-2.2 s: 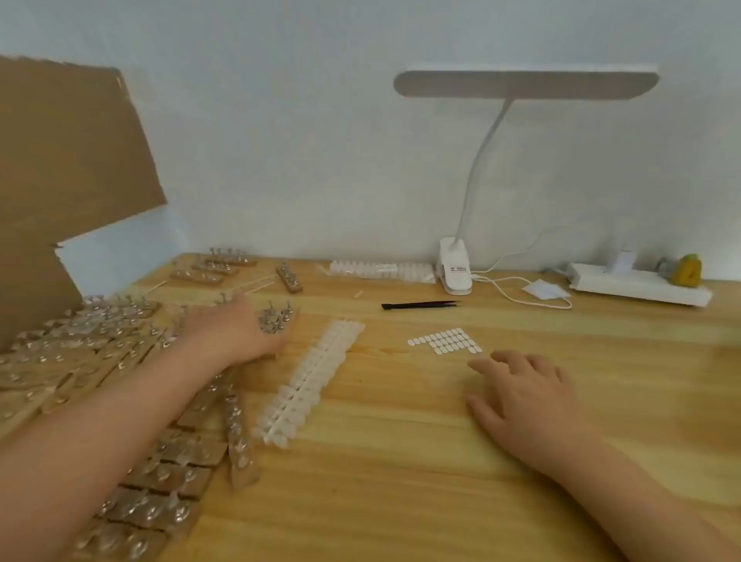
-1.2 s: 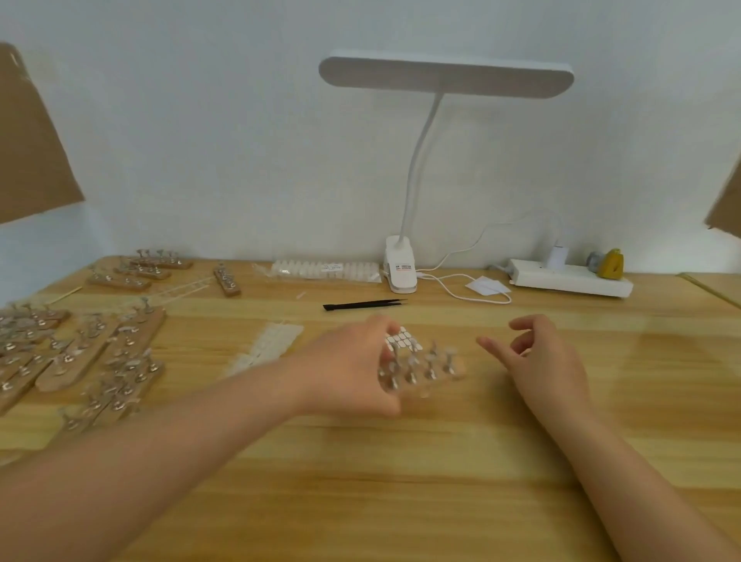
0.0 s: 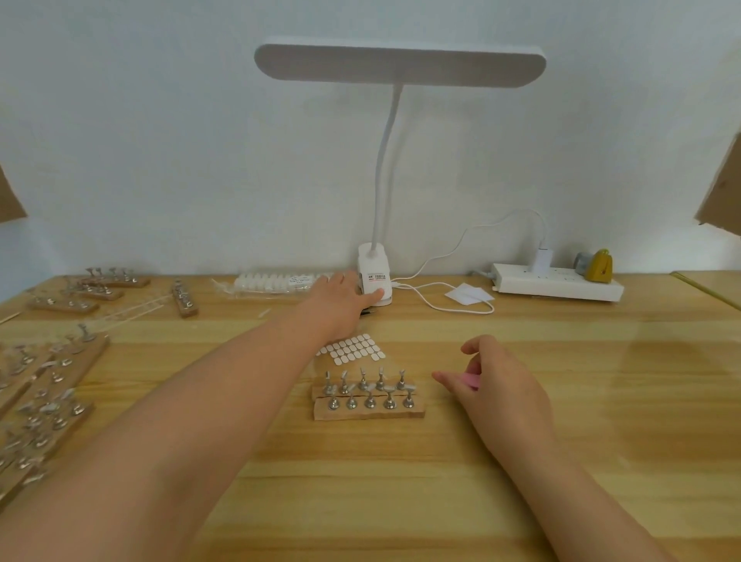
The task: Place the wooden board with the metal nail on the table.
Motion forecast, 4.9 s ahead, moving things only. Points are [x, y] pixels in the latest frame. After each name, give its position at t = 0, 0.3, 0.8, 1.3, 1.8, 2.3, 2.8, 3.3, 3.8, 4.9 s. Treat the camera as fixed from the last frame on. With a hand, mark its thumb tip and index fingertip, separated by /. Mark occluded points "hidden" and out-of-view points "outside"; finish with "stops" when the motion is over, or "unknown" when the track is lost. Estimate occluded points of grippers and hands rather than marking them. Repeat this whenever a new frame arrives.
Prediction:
long strip of clear nail tips: [99, 444] [99, 444] [99, 444] [131, 405] [170, 299] [363, 384] [339, 396] [339, 391] [337, 352] [189, 389]
left hand: [345, 312]/[380, 285] [325, 301]/[367, 264] [224, 400]/[172, 373] [220, 367]/[185, 357] [245, 288]/[199, 235] [374, 367]/[350, 288] [204, 512]/[235, 481] [205, 499]/[228, 468] [295, 338]/[278, 345] [333, 342]/[339, 349]
right hand: [435, 366]/[464, 346] [432, 369]/[463, 346] [438, 369]/[468, 353] [461, 365]/[470, 354] [435, 352]/[446, 347] [442, 343]/[434, 326] [428, 353]/[422, 340] [424, 353]/[420, 339] [421, 343]/[418, 326] [373, 373]/[359, 367]

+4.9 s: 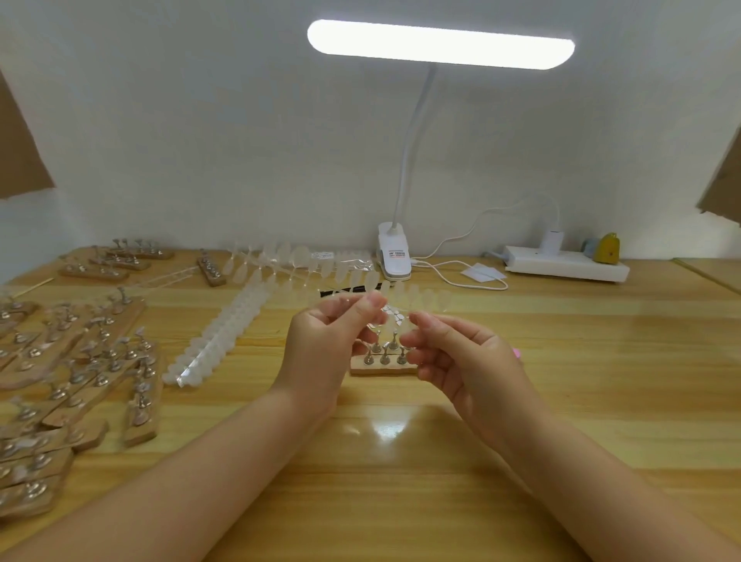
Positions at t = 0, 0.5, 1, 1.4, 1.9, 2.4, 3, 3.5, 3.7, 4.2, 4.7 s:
long strip of clear nail tips: [330, 278] [332, 285] [298, 267] [238, 308] [237, 334] stops
short piece of clear nail tip strip: hidden hidden [417, 312] [419, 303] [389, 313] [387, 313] [386, 310] [316, 309] [309, 314] [290, 328] [290, 328]
single clear nail tip: hidden hidden hidden hidden hidden hidden [412, 327] [451, 325] hidden hidden hidden
left hand: [376, 297]/[380, 305] [371, 298]/[367, 303] [368, 294]/[365, 304] [286, 273]/[317, 316] [399, 314]/[395, 328] [408, 334]/[416, 339] [409, 335]/[407, 324] [345, 317]/[308, 287] [326, 311]/[284, 289] [352, 347]/[359, 312] [351, 341]/[353, 325]
right hand: [420, 319]/[402, 318] [411, 332]/[398, 324] [419, 325]/[405, 327] [427, 321]/[409, 319] [406, 331]/[408, 336] [408, 333]/[410, 329] [409, 334]/[406, 341] [453, 324]/[454, 330] [453, 335]/[456, 340] [444, 340]/[447, 348] [445, 338]/[448, 345]

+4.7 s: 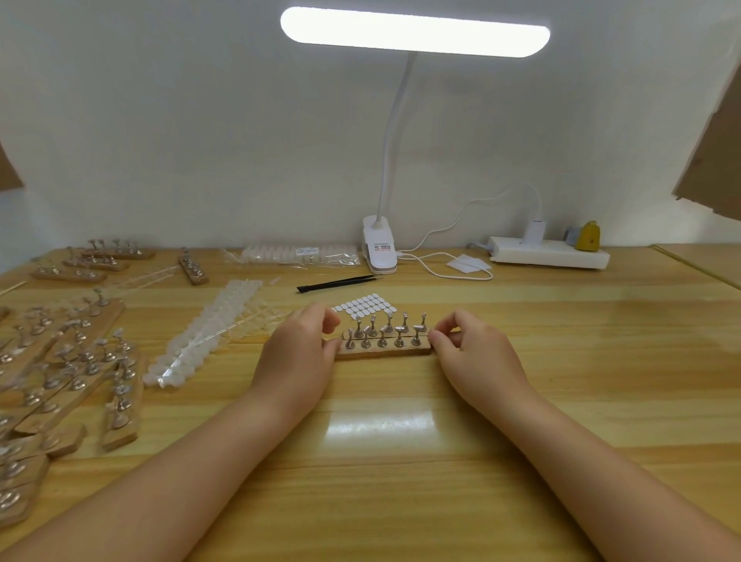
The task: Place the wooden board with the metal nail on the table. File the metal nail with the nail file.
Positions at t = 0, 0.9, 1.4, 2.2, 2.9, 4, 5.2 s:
single clear nail tip: hidden [397, 333] [495, 306] [427, 300] [414, 320] [404, 322] [407, 319]
pink and purple nail file block: [497, 338] [497, 338] [497, 338] [411, 295] [401, 308] [390, 311] [381, 306]
left hand: [337, 335]/[339, 319] [399, 349]/[400, 335] [459, 322]/[461, 309] [421, 310]/[411, 296] [385, 314]/[404, 304] [381, 311]/[388, 298] [392, 320]/[387, 305]
right hand: [431, 329]/[433, 336] [391, 339]/[394, 352] [499, 300]/[497, 314] [428, 301]/[429, 314] [403, 323]/[410, 330] [404, 322]/[404, 329] [420, 316]/[414, 326]

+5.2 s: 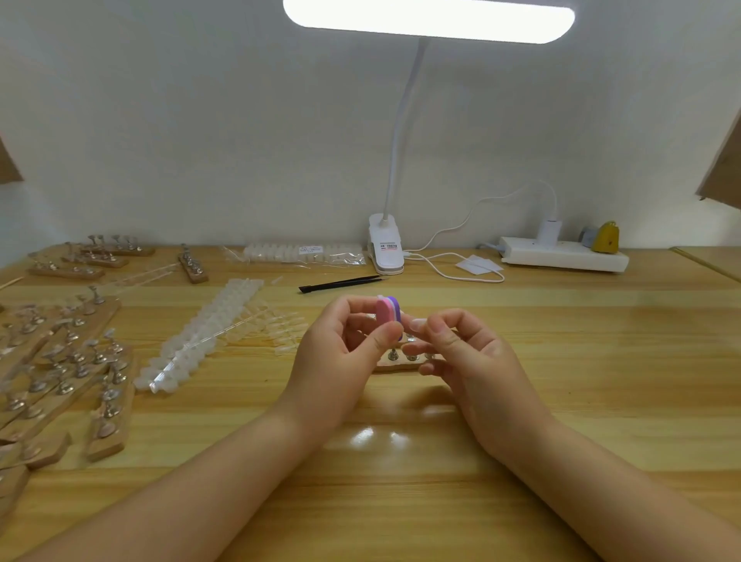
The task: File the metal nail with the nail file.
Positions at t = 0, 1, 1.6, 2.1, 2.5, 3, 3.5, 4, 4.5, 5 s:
single clear nail tip: [416, 324] [419, 324] [419, 339] [424, 331] [421, 332] stops
pink and purple nail file block: [388, 312] [393, 325] [396, 338] [394, 327] [392, 333] [391, 324] [396, 331] [414, 352] [390, 324] [392, 330]
left hand: [399, 325]/[393, 308] [407, 337]/[398, 309] [398, 343]/[399, 327] [400, 332]/[400, 307] [408, 343]/[386, 301] [395, 329]/[390, 304] [397, 333]/[386, 314] [416, 352]/[405, 332] [393, 326]/[375, 312] [392, 330]/[373, 320]
right hand: [430, 322]/[423, 332] [425, 326]/[416, 334] [421, 340]/[419, 352] [429, 326]/[423, 336] [425, 327]/[423, 338] [422, 331]/[417, 343] [427, 327]/[422, 341] [425, 330]/[423, 343] [423, 331]/[424, 345] [428, 325]/[427, 346]

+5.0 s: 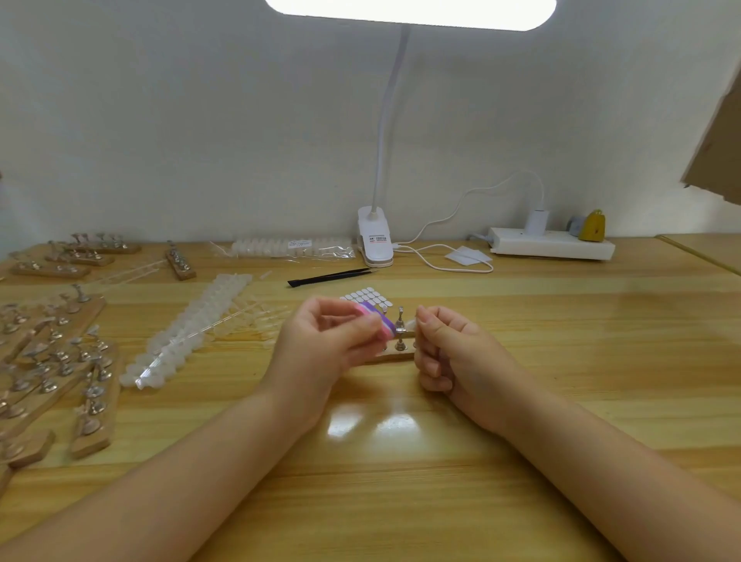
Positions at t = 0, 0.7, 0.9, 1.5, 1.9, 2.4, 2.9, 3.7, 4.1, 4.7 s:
single clear nail tip: [410, 326] [405, 334] [403, 338] [410, 332] [411, 331] [410, 333] [397, 346] [410, 333] stops
pink and purple nail file block: [379, 320] [390, 330] [387, 327] [377, 320] [389, 326] [401, 341] [379, 325] [367, 312] [368, 314] [389, 331]
left hand: [379, 320]/[360, 311] [387, 329]/[384, 314] [386, 325]/[384, 310] [384, 317]/[364, 306] [388, 321]/[373, 312] [404, 338]/[392, 323] [378, 322]/[371, 310] [376, 313]/[353, 300] [375, 311]/[353, 303] [410, 335]/[371, 321]
right hand: [415, 314]/[414, 335] [409, 319]/[409, 340] [405, 321]/[405, 342] [410, 313]/[416, 338] [413, 313]/[421, 339] [408, 314]/[409, 340] [398, 328]/[398, 350] [409, 315]/[416, 336] [406, 318]/[420, 336] [405, 317]/[422, 335]

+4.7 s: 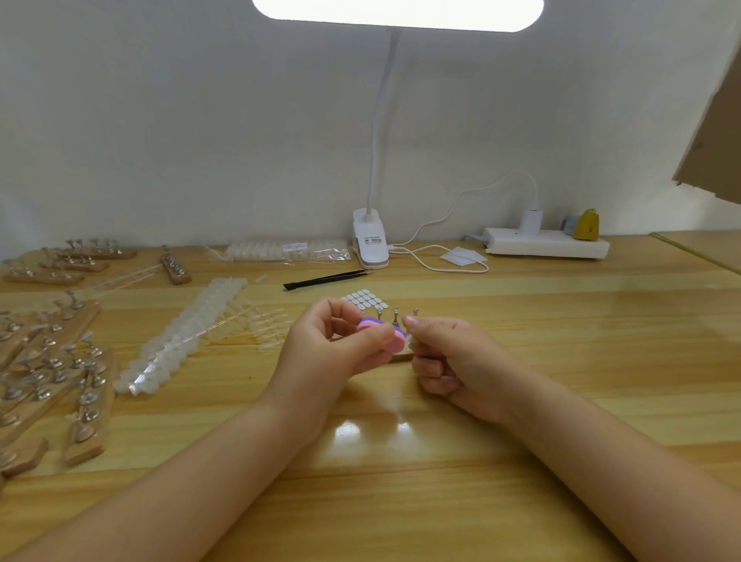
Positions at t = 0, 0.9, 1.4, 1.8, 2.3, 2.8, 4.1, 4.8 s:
pink and purple nail file block: [382, 333] [375, 325] [396, 339] [395, 346] [368, 316] [375, 326] [375, 336] [375, 326]
left hand: [403, 336]/[364, 323] [377, 325]/[368, 309] [395, 337]/[386, 319] [394, 342]/[393, 324] [370, 317]/[359, 303] [373, 324]/[374, 313] [380, 332]/[366, 315] [385, 325]/[360, 311]
right hand: [399, 318]/[416, 336] [402, 319]/[409, 337] [402, 316]/[401, 335] [402, 318]/[408, 341] [394, 327]/[398, 348] [395, 323]/[396, 348] [398, 311]/[402, 342] [400, 315]/[411, 336]

